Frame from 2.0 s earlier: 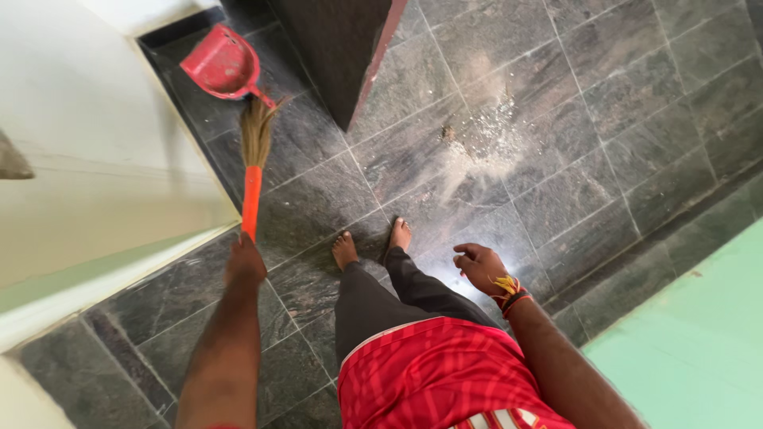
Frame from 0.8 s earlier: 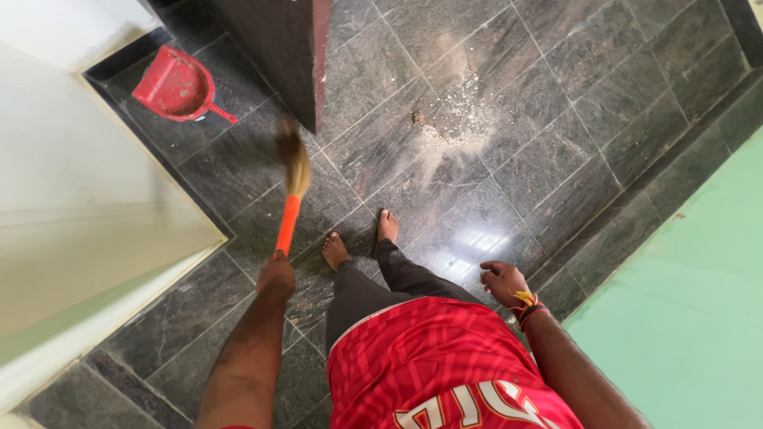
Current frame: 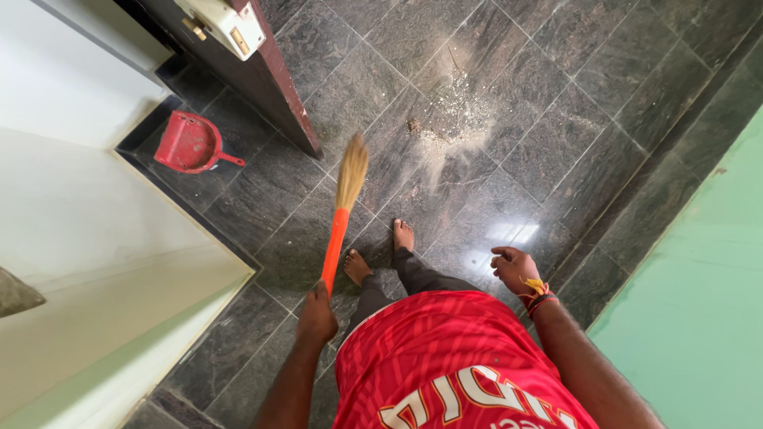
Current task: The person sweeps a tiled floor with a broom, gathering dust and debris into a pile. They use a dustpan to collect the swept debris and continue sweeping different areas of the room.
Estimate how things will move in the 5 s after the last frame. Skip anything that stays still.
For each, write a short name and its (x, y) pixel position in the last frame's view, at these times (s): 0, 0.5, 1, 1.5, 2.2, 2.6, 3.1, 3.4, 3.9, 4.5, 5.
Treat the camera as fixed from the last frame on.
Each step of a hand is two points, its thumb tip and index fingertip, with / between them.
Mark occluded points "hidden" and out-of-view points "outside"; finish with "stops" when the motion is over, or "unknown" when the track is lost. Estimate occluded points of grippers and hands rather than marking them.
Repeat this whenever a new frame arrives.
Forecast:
grass broom with orange handle: (342, 214) (324, 196) (321, 212) (317, 261) (337, 168) (360, 187) (373, 203) (353, 189) (394, 170) (348, 215) (389, 191)
left hand: (327, 313)/(318, 280) (345, 275)/(319, 250) (352, 293)/(322, 272) (333, 332)/(316, 312) (362, 212)/(349, 205) (362, 264)/(348, 245) (373, 265)/(360, 251) (364, 258)/(348, 244) (399, 234)/(384, 214) (352, 291)/(339, 270) (390, 254)/(376, 233)
right hand: (496, 259)/(492, 251) (491, 255)/(487, 246) (496, 265)/(491, 255) (502, 265)/(498, 257) (541, 270)/(536, 263) (534, 276)/(531, 268) (529, 289)/(524, 282) (534, 291)/(529, 283) (537, 308)/(535, 300) (513, 311)/(514, 306) (533, 317)/(531, 311)

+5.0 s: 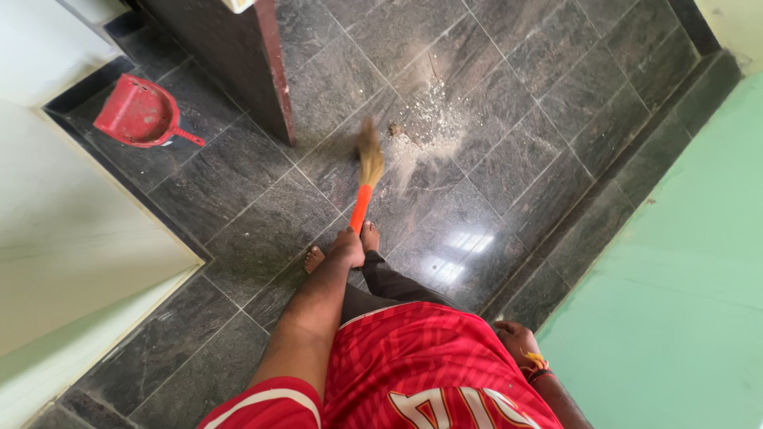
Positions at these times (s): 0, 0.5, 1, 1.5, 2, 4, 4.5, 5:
grass broom with orange handle: (365, 188) (336, 202) (345, 204) (261, 268) (180, 267) hidden (175, 219) (215, 201)
red plastic dustpan: (139, 113) (139, 113) (139, 113) (139, 113) (139, 113) (144, 109) (243, 155) (347, 181)
small dark bin: hidden hidden hidden hidden hidden (130, 102) (233, 138) (325, 194)
left hand: (360, 254)/(347, 231) (321, 280)/(312, 259) (335, 285)/(324, 255) (256, 334)/(252, 324) (209, 314)/(210, 312) unknown
right hand: (497, 326)/(494, 320) (480, 311)/(477, 303) (471, 311)/(468, 305) (420, 263)/(417, 255) (339, 185)/(334, 178) (173, 111)/(181, 112) (270, 157)/(272, 162) (366, 198)/(365, 198)

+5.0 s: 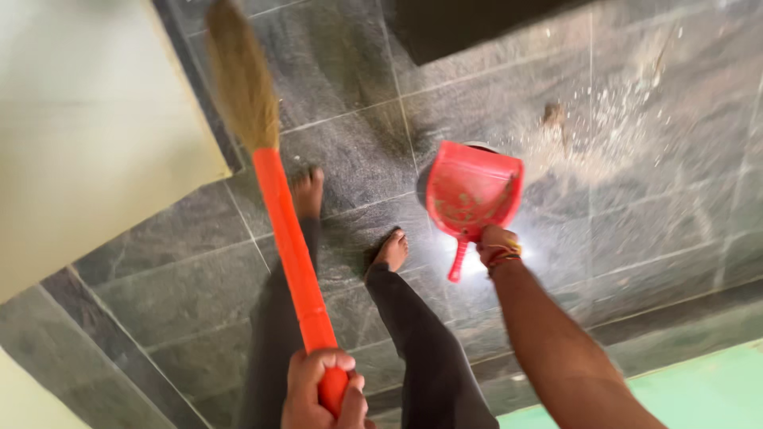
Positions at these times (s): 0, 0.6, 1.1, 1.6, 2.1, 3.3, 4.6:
grass broom with orange handle: (277, 191) (341, 210) (329, 193) (291, 189) (314, 217) outside outside
red plastic dustpan: (473, 192) (544, 265) (536, 274) (546, 280) stops
small dark bin: (427, 186) (494, 236) (489, 237) (485, 237) (485, 237) hidden hidden
left hand: (346, 388)/(345, 372) (372, 376)/(371, 367) (328, 355)/(332, 344) (299, 337)/(297, 348) (328, 399)/(305, 359) (54, 108)/(36, 120) outside
right hand: (486, 231)/(483, 229) (515, 291)/(519, 288) (501, 291)/(503, 289) (494, 302)/(500, 303) (450, 308)/(444, 300) outside unknown

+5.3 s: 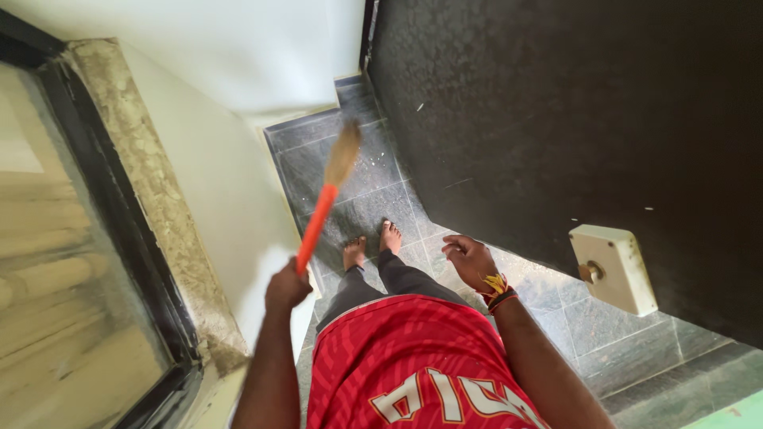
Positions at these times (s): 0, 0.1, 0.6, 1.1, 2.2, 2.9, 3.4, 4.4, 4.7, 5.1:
grass broom with orange handle: (328, 194) (322, 177) (366, 200) (339, 156) (343, 206) (360, 224) (396, 272) (359, 306) (379, 312) (385, 297)
left hand: (308, 273)/(301, 264) (302, 253)/(292, 244) (323, 247)/(322, 234) (316, 214)/(310, 208) (316, 268)/(311, 256) (328, 279)/(323, 274) (351, 301)/(348, 298) (339, 369)/(328, 355) (340, 383)/(331, 374) (350, 348)/(343, 335)
right hand: (452, 250)/(447, 240) (454, 254)/(449, 243) (472, 271)/(469, 261) (467, 275)/(460, 263) (462, 277)/(462, 268) (454, 273)/(447, 261) (459, 308)/(455, 295) (493, 381)/(487, 363) (498, 387)/(493, 369) (503, 396)/(499, 380)

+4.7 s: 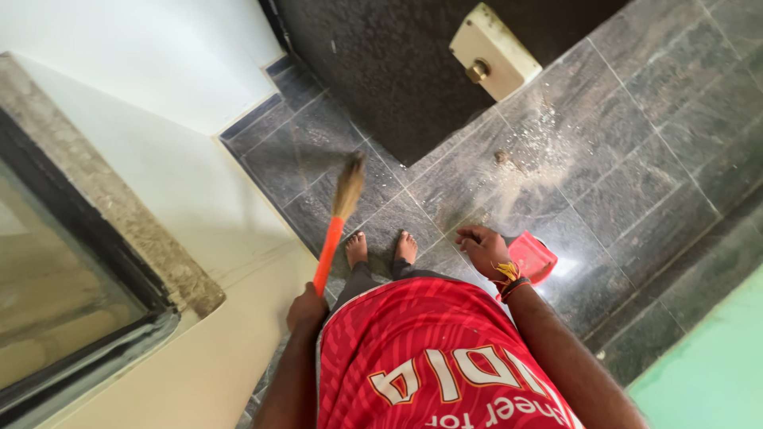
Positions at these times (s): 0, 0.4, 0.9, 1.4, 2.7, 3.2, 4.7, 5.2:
grass broom with orange handle: (337, 222) (345, 213) (413, 217) (385, 216) (520, 223) (474, 262) (514, 221) (449, 218)
dark brown wooden door: (411, 62) (411, 62) (411, 62) (411, 62) (411, 62) (505, 7) (352, 85) (326, 87)
left hand: (321, 296)/(312, 293) (327, 269)/(319, 261) (374, 266)/(370, 247) (350, 280)/(340, 269) (524, 200)/(519, 184) (509, 155)/(509, 126) (425, 214)/(420, 208) (391, 230)/(387, 222)
right hand: (467, 243)/(460, 231) (471, 247)/(466, 236) (488, 264)/(484, 253) (517, 286)/(513, 274) (510, 289)/(511, 276) (498, 323)/(497, 306) (517, 282)/(516, 268) (478, 258)/(473, 259)

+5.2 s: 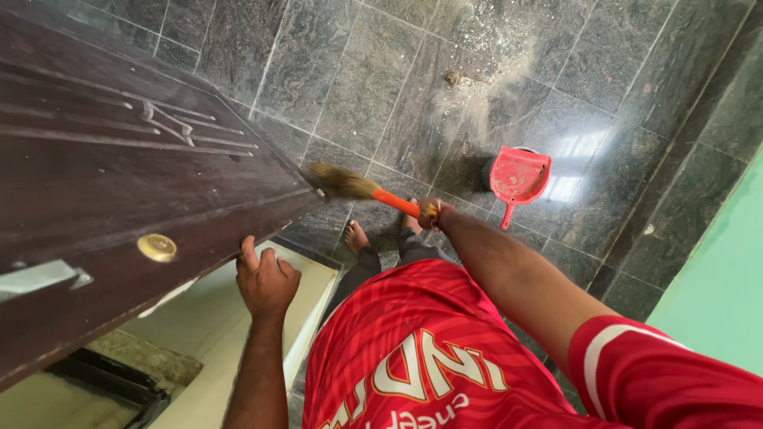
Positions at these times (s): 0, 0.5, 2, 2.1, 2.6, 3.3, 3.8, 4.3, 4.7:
grass broom with orange handle: (379, 194) (440, 158) (241, 61) (251, 69) (367, 38) (380, 121) (431, 56) (462, 96) (457, 54)
dark brown wooden door: (125, 179) (151, 171) stops
left hand: (280, 261)/(272, 256) (308, 240)/(278, 231) (267, 125)/(254, 117) (274, 121)/(261, 114) (332, 100)/(330, 86) (330, 122)/(340, 112) (370, 93)/(381, 65) (388, 110)/(403, 92) (399, 81)/(408, 61)
right hand: (424, 220)/(423, 221) (467, 229)/(469, 219) (400, 126)/(410, 122) (404, 128)/(414, 125) (427, 149)/(435, 146) (445, 262)/(451, 255) (447, 292)/(452, 285) (484, 276)/(488, 270) (471, 268)/(476, 265)

